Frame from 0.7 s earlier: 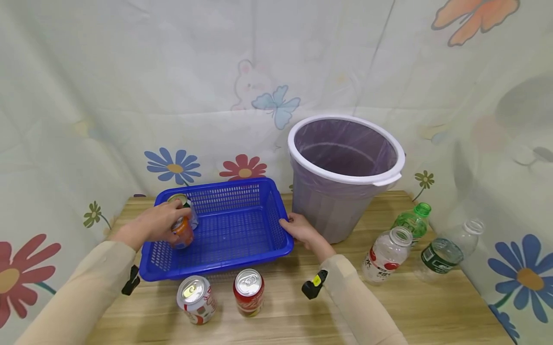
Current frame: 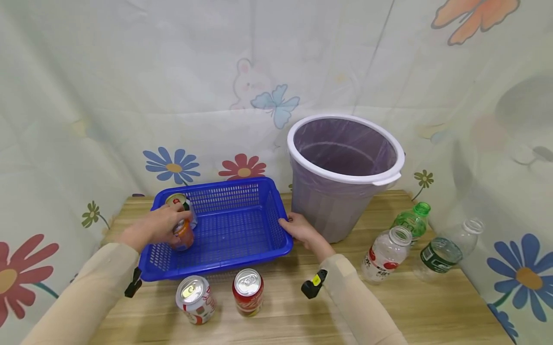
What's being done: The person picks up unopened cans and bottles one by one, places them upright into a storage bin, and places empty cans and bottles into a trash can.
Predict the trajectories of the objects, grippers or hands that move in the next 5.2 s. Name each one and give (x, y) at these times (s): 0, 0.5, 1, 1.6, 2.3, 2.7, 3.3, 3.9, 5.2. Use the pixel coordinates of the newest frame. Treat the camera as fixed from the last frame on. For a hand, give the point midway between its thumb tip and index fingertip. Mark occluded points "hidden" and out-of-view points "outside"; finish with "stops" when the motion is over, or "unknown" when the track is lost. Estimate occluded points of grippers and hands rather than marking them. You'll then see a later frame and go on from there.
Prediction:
left hand: (194, 229) (194, 230) (193, 228) (193, 227) (195, 227) (196, 228) (194, 227) (194, 225) (209, 246)

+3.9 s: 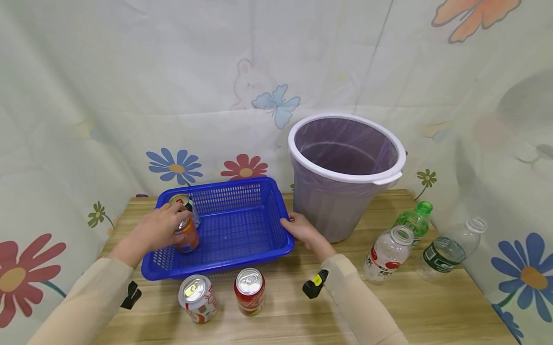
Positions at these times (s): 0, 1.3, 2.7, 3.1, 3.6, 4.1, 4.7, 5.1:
left hand: (197, 224) (211, 246) (218, 287) (216, 292) (212, 294) stops

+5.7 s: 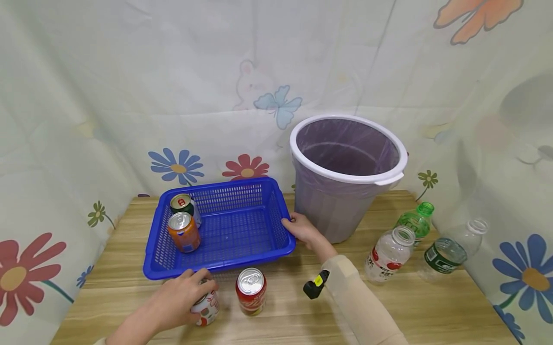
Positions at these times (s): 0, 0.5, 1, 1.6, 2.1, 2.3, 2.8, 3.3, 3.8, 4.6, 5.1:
white and red can: (204, 305) (204, 306) (203, 304) (204, 301) (204, 298) (203, 296) (201, 283) (195, 265) (186, 247) (179, 241) (181, 244)
left hand: (217, 299) (217, 302) (216, 301) (214, 298) (214, 297) (213, 294) (211, 284) (206, 265) (196, 246) (187, 238) (191, 240)

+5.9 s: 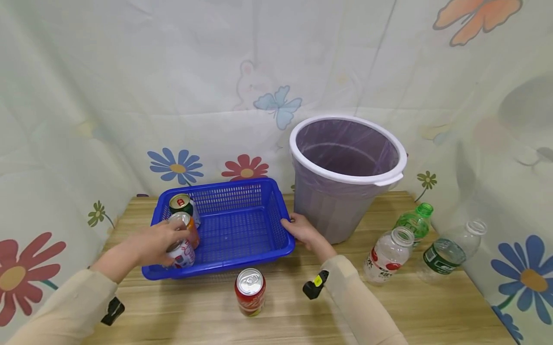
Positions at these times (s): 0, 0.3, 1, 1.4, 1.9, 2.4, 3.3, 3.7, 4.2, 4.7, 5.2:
left hand: (190, 250) (191, 252) (193, 254) (194, 253) (195, 250) (194, 249) (196, 246) (198, 241) (211, 246) (229, 257) (246, 270)

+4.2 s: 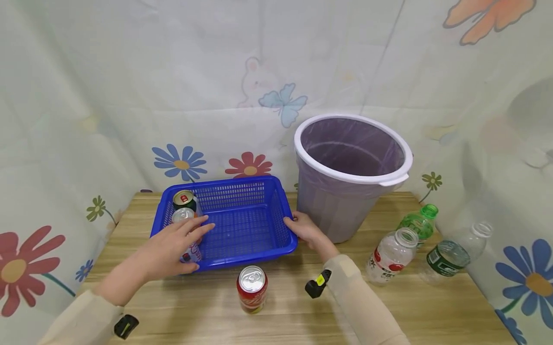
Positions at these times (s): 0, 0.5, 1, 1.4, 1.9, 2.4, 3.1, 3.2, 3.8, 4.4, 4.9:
left hand: (214, 243) (231, 255) (248, 267) (259, 276) (266, 285) (268, 291) (270, 290) (270, 289) (269, 292) stops

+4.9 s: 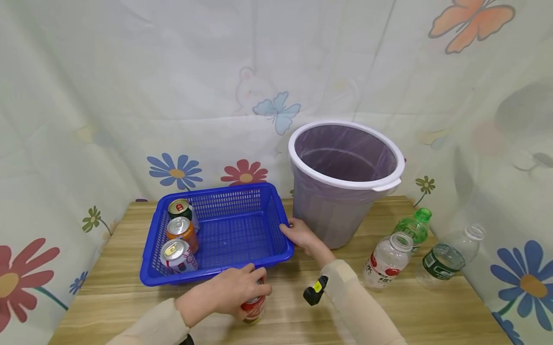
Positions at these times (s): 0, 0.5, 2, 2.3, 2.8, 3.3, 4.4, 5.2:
red cola can: (252, 302) (251, 306) (235, 286) (233, 278) (227, 260) (223, 242) (218, 216) (217, 214)
left hand: (262, 300) (262, 306) (245, 286) (246, 279) (236, 260) (233, 240) (230, 212) (229, 209)

